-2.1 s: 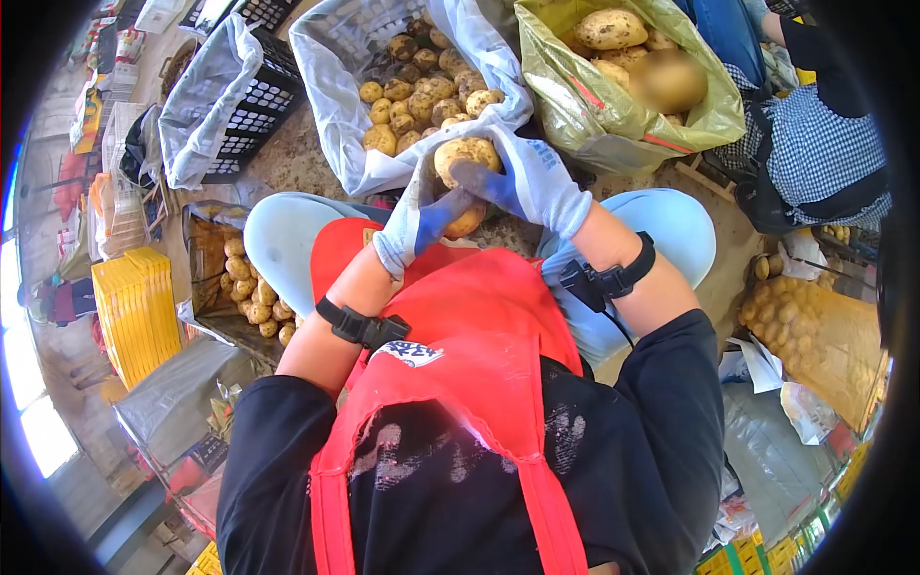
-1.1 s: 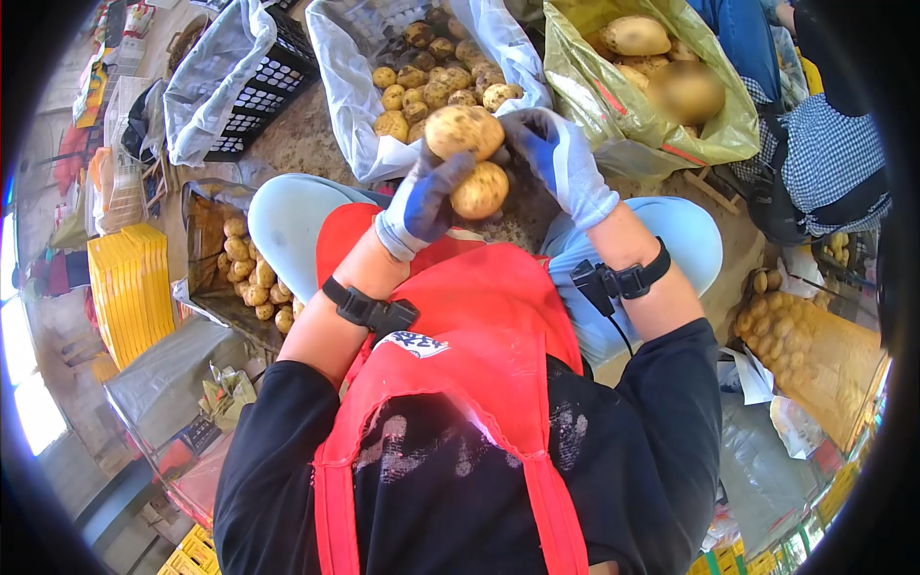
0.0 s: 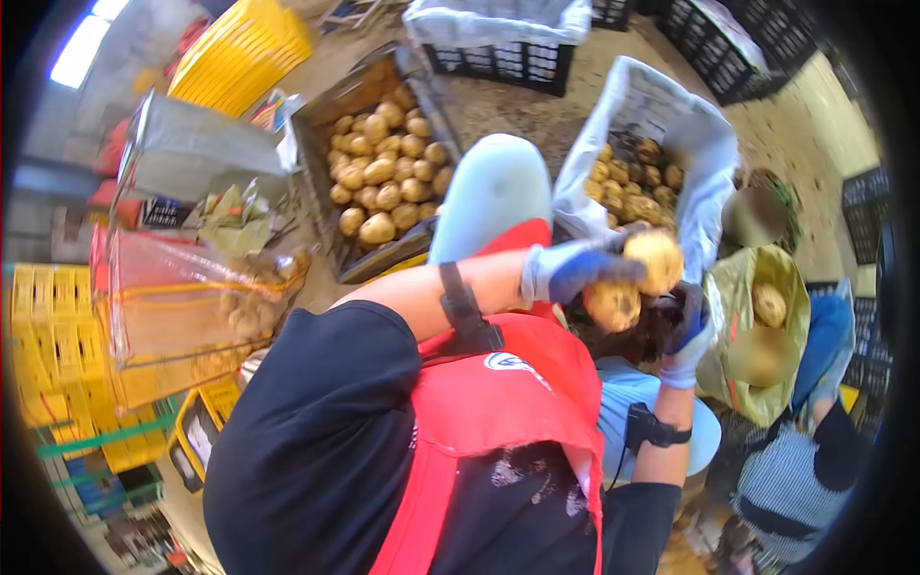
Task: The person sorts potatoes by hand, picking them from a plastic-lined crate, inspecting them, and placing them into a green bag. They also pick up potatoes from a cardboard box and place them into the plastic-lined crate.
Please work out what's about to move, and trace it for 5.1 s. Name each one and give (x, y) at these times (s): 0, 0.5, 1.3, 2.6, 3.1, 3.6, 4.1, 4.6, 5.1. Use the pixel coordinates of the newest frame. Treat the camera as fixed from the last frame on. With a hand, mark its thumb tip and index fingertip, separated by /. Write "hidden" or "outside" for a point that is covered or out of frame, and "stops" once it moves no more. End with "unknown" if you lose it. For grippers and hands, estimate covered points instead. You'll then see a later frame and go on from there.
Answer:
oval yellow potato: (654, 262) (408, 182) hidden hidden hidden hidden hidden hidden hidden
small round yellow potato: (612, 303) (394, 224) hidden hidden hidden hidden hidden hidden hidden
round potato with mud patches: hidden hidden hidden (680, 290) (681, 291) (669, 294) (666, 310) (667, 312) (669, 299)
left hand: (642, 268)/(656, 243) (402, 181)/(406, 170) (651, 164)/(650, 139) (679, 310)/(688, 265) (676, 309)/(678, 275) (670, 310)/(676, 272) (662, 338)/(686, 296) (655, 339)/(686, 294) (673, 277)/(681, 269)
right hand: (686, 290)/(675, 283) (639, 293)/(636, 285) (683, 278)/(691, 268) (694, 288)/(688, 279) (714, 295)/(704, 297) (695, 293)/(691, 293) (693, 293)/(686, 295) (693, 307)/(691, 304) (699, 294)/(685, 287)

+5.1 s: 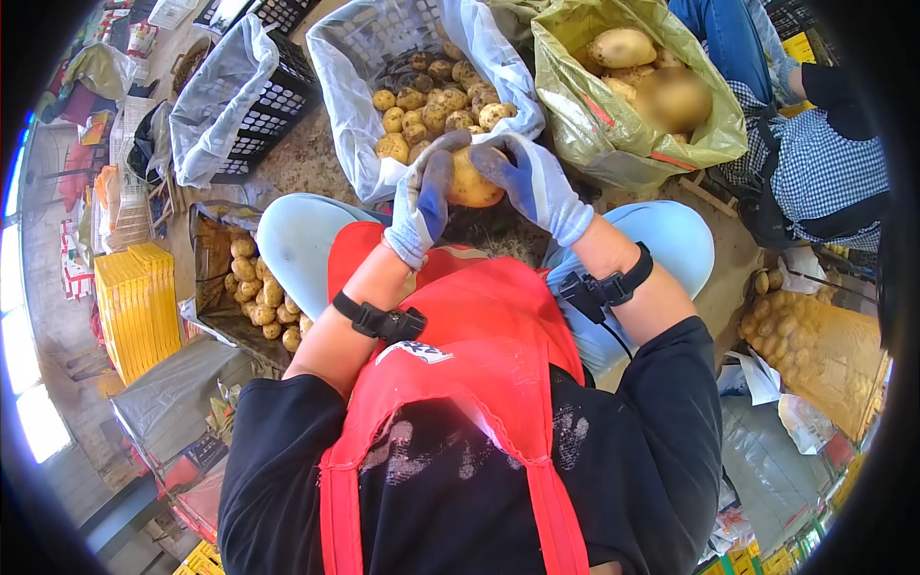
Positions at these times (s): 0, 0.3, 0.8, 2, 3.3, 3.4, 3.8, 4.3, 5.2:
round potato with mud patches: (474, 177) (462, 166) (213, 212) hidden hidden hidden hidden hidden hidden
large oblong muddy potato: (444, 106) (444, 106) (444, 106) (425, 78) (481, 134) (491, 141) (490, 153) (305, 173) hidden
left hand: (451, 160)/(463, 138) (446, 162)/(450, 126) (187, 212)/(217, 184) (421, 52)/(435, 57) (454, 133)/(450, 103) (476, 155)/(465, 113) (497, 189)/(478, 124) (297, 198)/(307, 157) (239, 268)/(247, 256)
right hand: (490, 142)/(485, 146) (490, 129)/(493, 144) (473, 201)/(476, 200) (478, 154)/(487, 124) (516, 133)/(512, 127) (517, 134)/(519, 126) (520, 135)/(526, 129) (503, 143)/(500, 142) (436, 196)/(420, 188)

